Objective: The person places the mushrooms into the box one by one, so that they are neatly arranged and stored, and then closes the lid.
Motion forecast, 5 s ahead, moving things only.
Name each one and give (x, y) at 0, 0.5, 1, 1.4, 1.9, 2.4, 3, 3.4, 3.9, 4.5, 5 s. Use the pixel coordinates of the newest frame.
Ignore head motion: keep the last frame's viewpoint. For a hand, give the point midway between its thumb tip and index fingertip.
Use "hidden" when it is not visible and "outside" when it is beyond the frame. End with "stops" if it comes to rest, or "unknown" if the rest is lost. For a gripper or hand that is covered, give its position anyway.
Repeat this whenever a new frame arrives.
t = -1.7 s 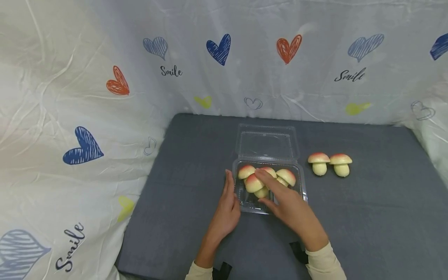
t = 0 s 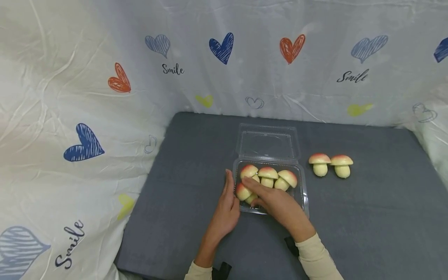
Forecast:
right hand: (248, 195) (247, 195) (248, 195) (254, 190) (276, 175) (299, 166) (325, 159) (337, 160) (343, 163) stops

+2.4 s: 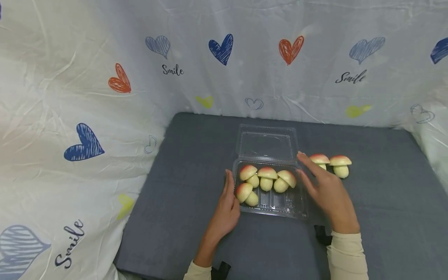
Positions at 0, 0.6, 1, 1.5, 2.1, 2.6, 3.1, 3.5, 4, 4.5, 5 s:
red-capped toy mushroom: (340, 166) (340, 166) (340, 166) (340, 166) (340, 166) (340, 165) (345, 161) (333, 159) (312, 163) (296, 168) (284, 175)
right hand: (299, 166) (324, 159) (336, 160) (342, 164) (340, 162) (341, 164) (347, 161) (336, 160) (314, 166) (298, 173) (285, 180)

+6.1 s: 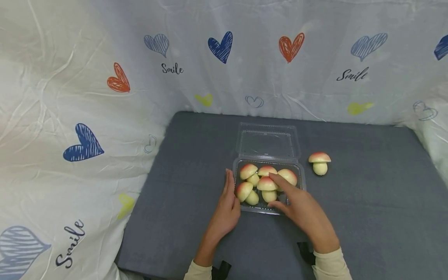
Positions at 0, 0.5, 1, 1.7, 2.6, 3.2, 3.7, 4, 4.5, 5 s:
right hand: (268, 192) (266, 194) (266, 195) (268, 196) (275, 195) (299, 173) (318, 162) stops

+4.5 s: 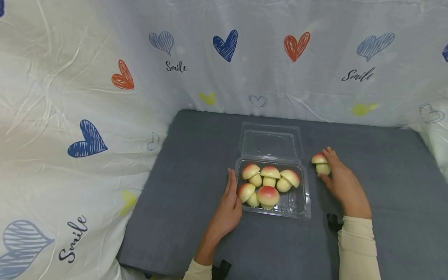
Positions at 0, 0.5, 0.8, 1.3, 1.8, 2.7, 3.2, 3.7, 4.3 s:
red-capped toy mushroom: (321, 163) (322, 161) (323, 161) (324, 161) (313, 172) (295, 191) (293, 192) (291, 193) (290, 198)
right hand: (320, 163) (322, 161) (323, 161) (325, 162) (314, 174) (294, 194) (293, 196) stops

